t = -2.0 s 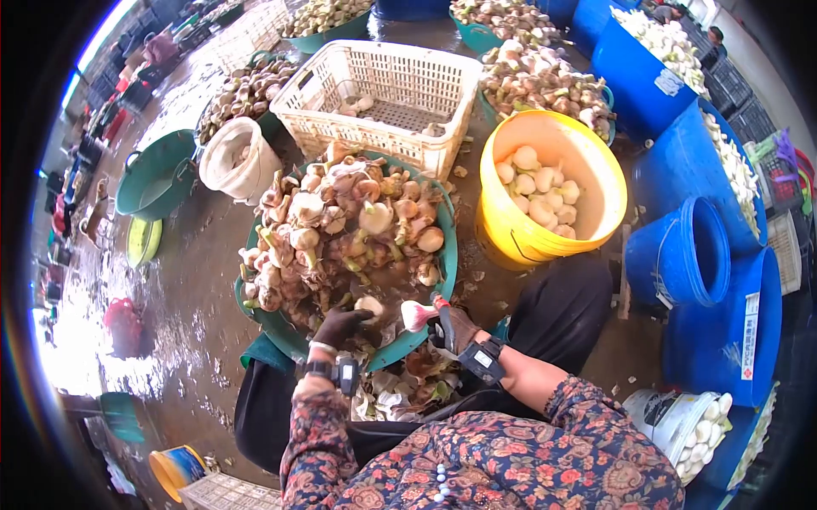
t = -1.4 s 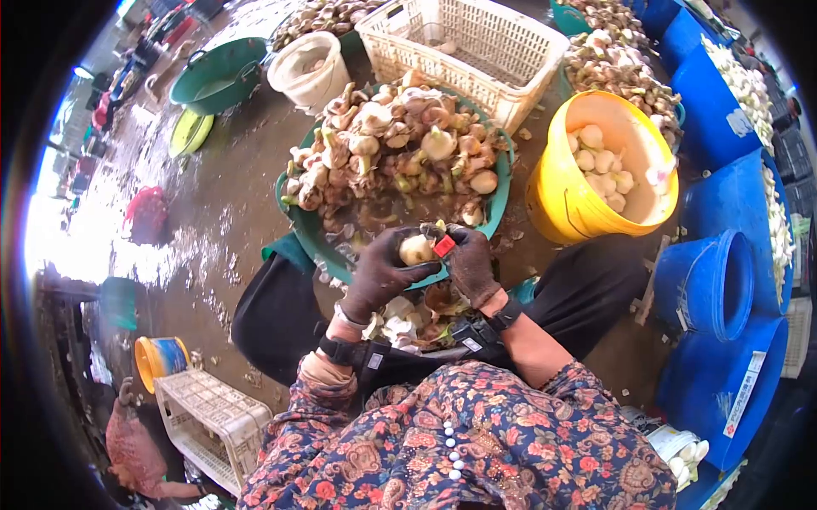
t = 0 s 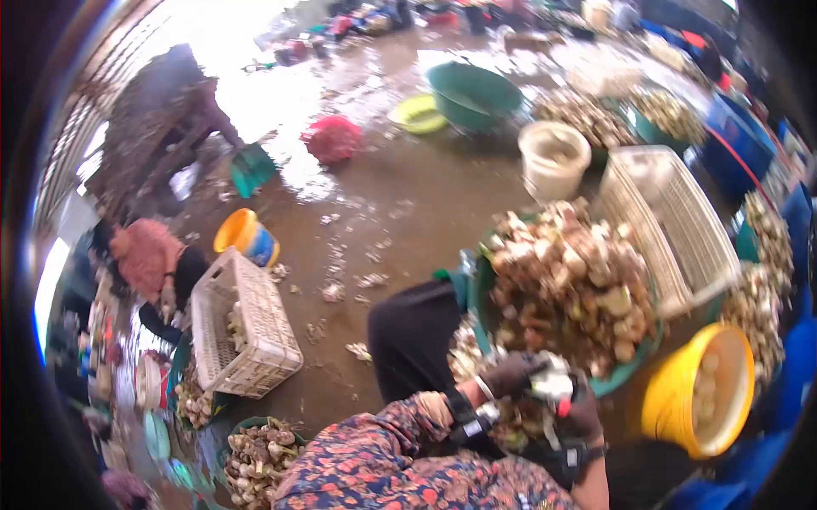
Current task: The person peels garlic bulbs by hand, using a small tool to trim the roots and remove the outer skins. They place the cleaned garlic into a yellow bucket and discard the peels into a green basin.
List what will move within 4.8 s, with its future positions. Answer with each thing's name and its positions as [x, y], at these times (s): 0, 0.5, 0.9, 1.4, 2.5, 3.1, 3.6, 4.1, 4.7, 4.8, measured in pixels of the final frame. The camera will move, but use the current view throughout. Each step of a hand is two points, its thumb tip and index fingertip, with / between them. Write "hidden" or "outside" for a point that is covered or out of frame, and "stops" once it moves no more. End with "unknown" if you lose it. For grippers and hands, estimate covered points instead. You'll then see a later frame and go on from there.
small red-handled knife: [563, 407] [597, 382] [598, 383] [581, 387] [571, 372] [584, 384] [579, 388] [580, 384] [557, 406] [558, 396]
garlic bulb: [550, 381] [575, 376] [581, 372] [572, 371] hidden hidden hidden hidden hidden hidden
garlic bulb: hidden hidden hidden hidden [569, 356] [570, 364] [564, 374] [563, 389] [548, 380] [552, 374]
left hand: [547, 369]/[548, 365] [543, 399]/[542, 400] [552, 373]/[546, 364] [565, 370]/[559, 372] [557, 360]/[567, 354] [566, 382]/[563, 369] [561, 382]/[556, 386] [564, 387]/[567, 352] [536, 375]/[544, 357] [551, 364]/[556, 364]
right hand: [552, 396]/[562, 371] [594, 373]/[582, 365] [601, 374]/[581, 373] [585, 373]/[569, 378] [570, 362]/[569, 364] [581, 375]/[570, 381] [577, 378]/[565, 382] [561, 385]/[559, 382] [550, 393]/[563, 367] [556, 391]/[564, 378]

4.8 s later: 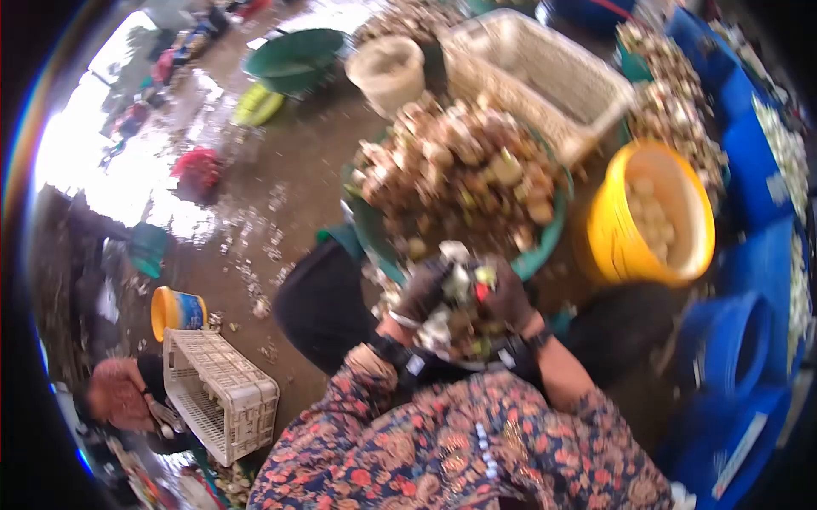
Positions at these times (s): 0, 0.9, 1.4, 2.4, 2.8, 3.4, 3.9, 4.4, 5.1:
small red-handled knife: [481, 291] [518, 257] [512, 269] [517, 264] [518, 267] [520, 264] [506, 261] [493, 258] [497, 274]
garlic bulb: [462, 273] [500, 273] [496, 272] [497, 279] [503, 284] [503, 278] [631, 199] hidden hidden
garlic bulb: hidden hidden hidden hidden hidden hidden hidden [477, 252] [471, 271]
left hand: [455, 263]/[463, 260] [472, 306]/[472, 304] [486, 290]/[483, 271] [497, 299]/[490, 298] [491, 287]/[488, 273] [480, 275]/[477, 271] [418, 243]/[403, 229] [490, 267]/[487, 246] [474, 284]/[476, 270]
right hand: [476, 286]/[477, 270] [515, 252]/[496, 259] [498, 267]/[483, 264] [508, 263]/[490, 264] [493, 268]/[490, 264] [477, 289]/[485, 272] [623, 216]/[589, 194] [487, 250]/[490, 249] [487, 264]/[472, 271]

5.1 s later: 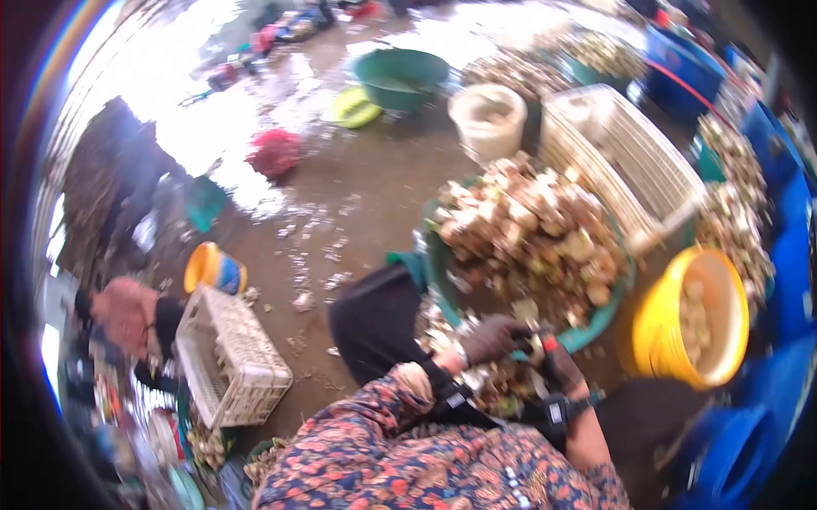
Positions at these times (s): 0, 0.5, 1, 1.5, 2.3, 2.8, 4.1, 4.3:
small red-handled knife: [548, 343] [566, 336] [558, 332] [546, 337] [535, 350] [568, 337] [552, 338] [607, 295]
garlic bulb: [526, 334] [532, 325] [538, 334] [523, 331] [527, 349] [544, 325] [534, 334] [585, 282]
left hand: [527, 347]/[532, 334] [516, 326]/[525, 322] [531, 334]/[530, 312] [530, 349]/[529, 317] [520, 349]/[521, 338] [512, 371]/[516, 366] [522, 334]/[514, 330] [493, 295]/[484, 279]
right hand: [542, 331]/[526, 334] [559, 326]/[544, 317] [549, 322]/[534, 323] [539, 327]/[534, 325] [528, 343]/[527, 346] [558, 329]/[544, 320] [552, 327]/[532, 330] [607, 285]/[585, 279]

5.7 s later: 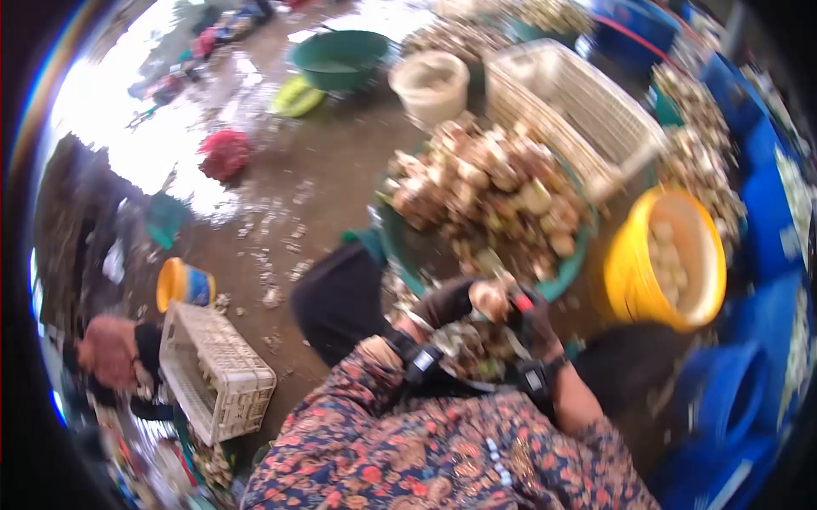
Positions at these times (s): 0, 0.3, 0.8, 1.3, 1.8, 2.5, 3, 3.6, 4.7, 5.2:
garlic bulb: [489, 298] [498, 291] [498, 283] [489, 296] [493, 297] [487, 296] [494, 290] [500, 292] [497, 285] [515, 281]
left hand: [484, 299]/[490, 291] [492, 285]/[491, 280] [493, 283]/[494, 272] [485, 285]/[485, 286] [483, 296]/[482, 299] [461, 284]/[464, 280] [499, 310]/[492, 274] [501, 310]/[499, 285] [481, 284]/[483, 285] [484, 281]/[478, 275]
right hand: [513, 290]/[506, 290] [515, 286]/[514, 294] [517, 279]/[496, 287] [495, 295]/[489, 290] [497, 294]/[491, 284] [507, 296]/[492, 281] [505, 286]/[484, 290] [519, 280]/[497, 294] [518, 286]/[500, 283] [528, 283]/[513, 271]

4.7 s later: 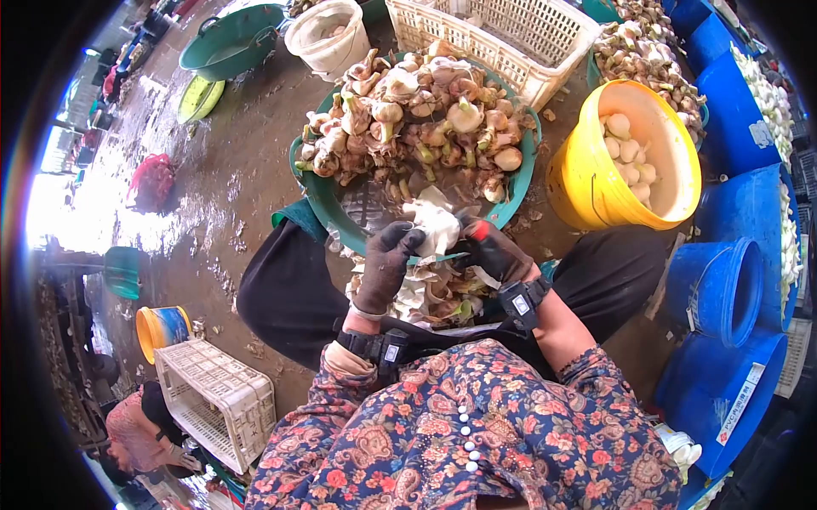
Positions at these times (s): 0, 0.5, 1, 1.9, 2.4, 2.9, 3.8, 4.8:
small red-handled knife: [477, 231] [487, 232] [487, 240] [475, 240] [498, 226] [483, 237] [477, 227] [473, 222]
garlic bulb: [438, 228] [457, 219] [450, 227] [457, 227] [463, 219] [453, 223] [456, 234] [456, 243]
left hand: [417, 233]/[422, 232] [420, 228]/[414, 222] [414, 223]/[415, 222] [432, 231]/[432, 253] [425, 258]/[410, 253] [441, 235]/[441, 233] [446, 243]/[444, 229] [447, 273]/[440, 261]
right hand: [462, 223]/[442, 223] [472, 218]/[453, 207] [471, 226]/[445, 229] [457, 245]/[450, 231] [488, 211]/[457, 208] [474, 220]/[446, 218] [469, 215]/[446, 222] [462, 220]/[456, 221]

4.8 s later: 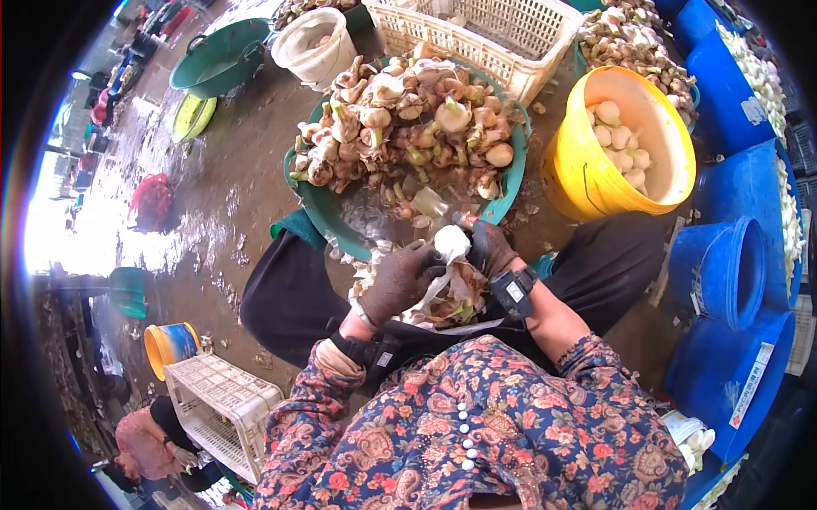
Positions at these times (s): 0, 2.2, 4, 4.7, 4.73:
small red-handled knife: [467, 221] [502, 198] hidden [466, 245] [467, 244]
garlic bulb: [451, 242] [474, 211] hidden hidden hidden
garlic bulb: hidden hidden [422, 239] [438, 244] [438, 245]
left hand: [443, 272]/[435, 261] [396, 262]/[391, 252] [418, 263]/[417, 248] [428, 243]/[429, 239] [426, 243]/[428, 237]
right hand: [456, 219]/[450, 221] [493, 190]/[473, 186] [442, 232]/[420, 239] [445, 246]/[435, 235] [446, 246]/[435, 234]

